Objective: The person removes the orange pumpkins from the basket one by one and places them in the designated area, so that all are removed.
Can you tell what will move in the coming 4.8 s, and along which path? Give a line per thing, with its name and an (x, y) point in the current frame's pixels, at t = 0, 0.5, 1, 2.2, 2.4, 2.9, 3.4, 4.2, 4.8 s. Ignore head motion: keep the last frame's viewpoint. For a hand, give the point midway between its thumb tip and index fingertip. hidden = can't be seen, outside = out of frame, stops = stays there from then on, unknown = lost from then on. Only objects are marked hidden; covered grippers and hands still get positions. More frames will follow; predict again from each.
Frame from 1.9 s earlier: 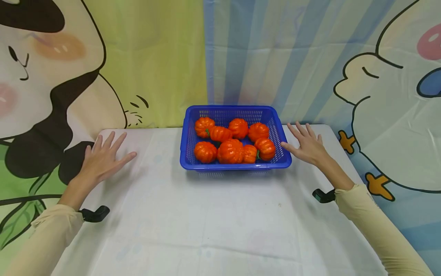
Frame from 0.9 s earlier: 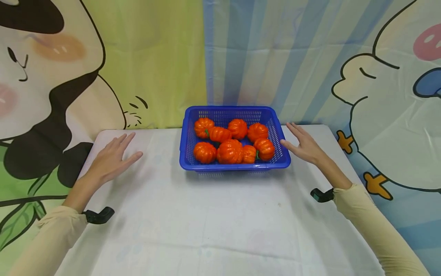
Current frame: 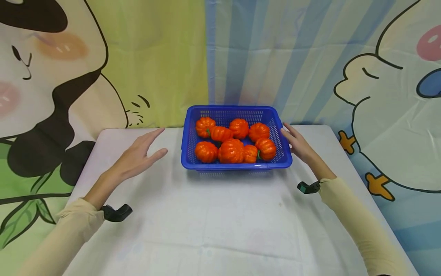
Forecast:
small orange pumpkin: (232, 150) (232, 150) (232, 150) (231, 150) (227, 142) (185, 125) (149, 130) (137, 135) (133, 135)

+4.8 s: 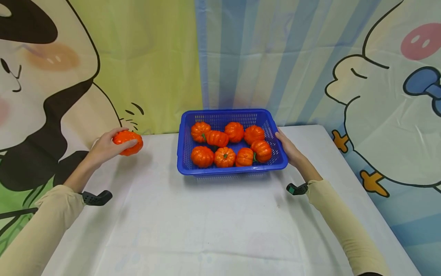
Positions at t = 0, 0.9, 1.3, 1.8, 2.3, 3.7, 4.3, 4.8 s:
small orange pumpkin: (128, 143) (127, 143) (125, 143) (124, 143) (124, 147) (121, 150) stops
left hand: (128, 134) (123, 136) (124, 134) (120, 135) (121, 138) (116, 150) (117, 152) (119, 148)

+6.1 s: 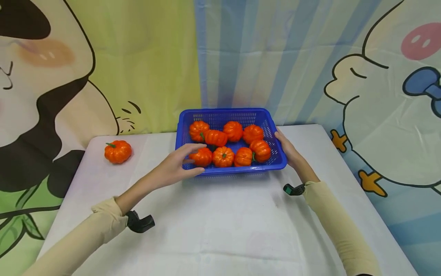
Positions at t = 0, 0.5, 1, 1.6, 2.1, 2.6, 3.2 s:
small orange pumpkin: (253, 134) (253, 134) (253, 134) (253, 134) (254, 135) (254, 135) (245, 119)
left hand: (203, 159) (236, 130) (255, 120) (257, 128) (258, 130) (258, 131) (245, 111)

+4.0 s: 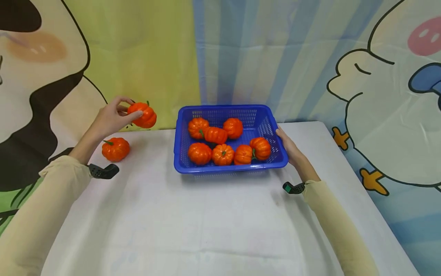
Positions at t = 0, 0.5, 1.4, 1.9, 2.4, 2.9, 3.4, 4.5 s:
small orange pumpkin: (142, 115) (131, 128) (137, 132) (141, 140) (144, 147) (145, 151) stops
left hand: (135, 109) (124, 121) (133, 134) (137, 141) (139, 149) (137, 143) (158, 153) (190, 156)

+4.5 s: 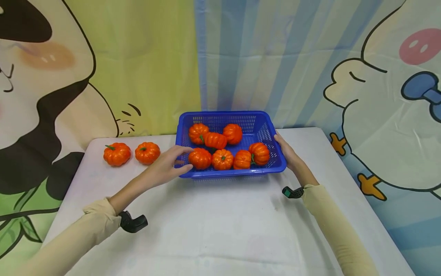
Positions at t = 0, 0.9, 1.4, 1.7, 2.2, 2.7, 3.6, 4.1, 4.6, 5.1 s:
small orange pumpkin: (216, 140) (216, 141) (218, 141) (218, 141) (195, 127) (172, 130) (155, 144) (153, 143) (160, 153) (171, 153)
left hand: (191, 160) (217, 139) (220, 142) (219, 139) (194, 126) (167, 127) (150, 136) (149, 142) (155, 153) (168, 152)

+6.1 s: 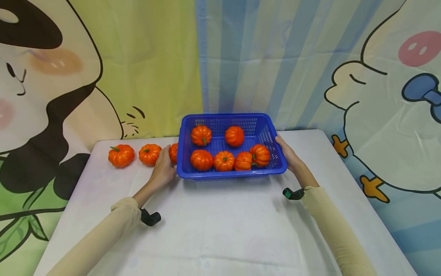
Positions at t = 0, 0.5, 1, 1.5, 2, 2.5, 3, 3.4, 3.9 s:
small orange pumpkin: (243, 161) (243, 161) (243, 161) (243, 161) (243, 161) (243, 162) (243, 161) (244, 161) (236, 146)
left hand: (171, 155) (164, 158) (186, 173) (206, 174) (248, 156) (248, 159) (245, 160) (244, 162) (234, 144)

